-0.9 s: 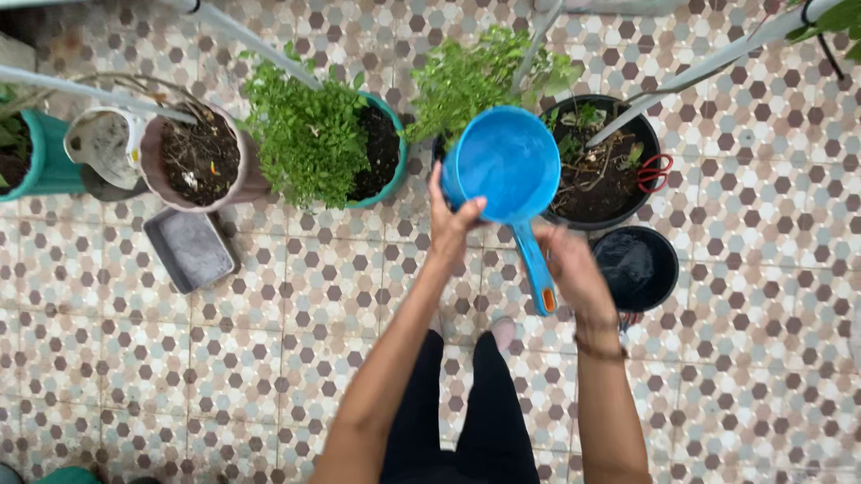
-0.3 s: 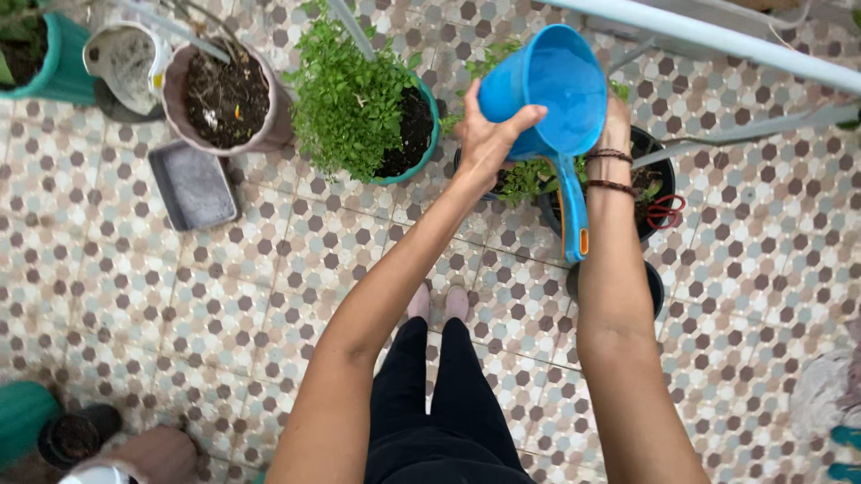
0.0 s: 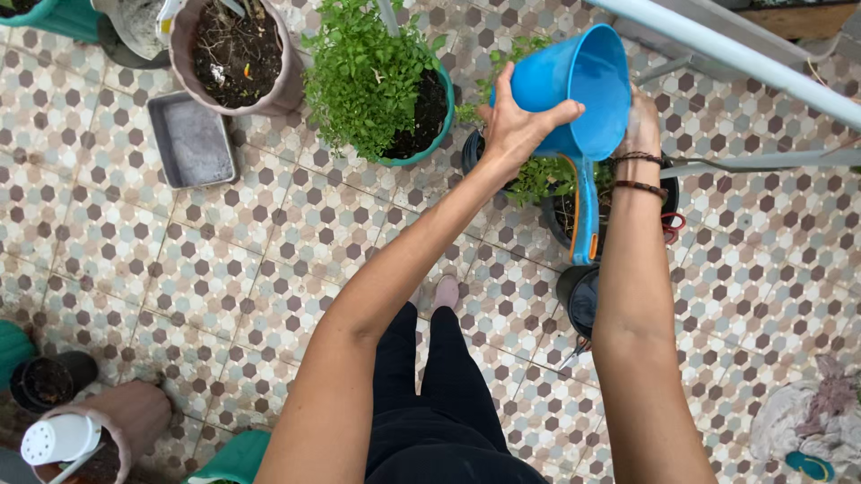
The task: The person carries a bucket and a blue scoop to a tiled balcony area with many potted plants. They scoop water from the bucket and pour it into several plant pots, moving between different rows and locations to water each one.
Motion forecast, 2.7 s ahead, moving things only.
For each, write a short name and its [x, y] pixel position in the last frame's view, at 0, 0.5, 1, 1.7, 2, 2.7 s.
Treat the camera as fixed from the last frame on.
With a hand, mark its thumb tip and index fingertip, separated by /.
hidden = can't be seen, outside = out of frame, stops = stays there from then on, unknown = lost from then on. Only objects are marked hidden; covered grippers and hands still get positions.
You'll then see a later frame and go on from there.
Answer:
blue plastic water scoop: [573, 100] [581, 91] [585, 94] [593, 78] [526, 126] [423, 208]
left hand: [577, 114]/[503, 62] [580, 98]/[501, 59] [593, 102]/[513, 58] [590, 80]/[522, 52] [512, 138]/[475, 108] [403, 219]/[385, 197]
right hand: [628, 76]/[604, 74] [625, 74]/[606, 75] [639, 71]/[614, 76] [633, 66]/[609, 62] [585, 94]/[566, 95] [532, 221]/[533, 217]

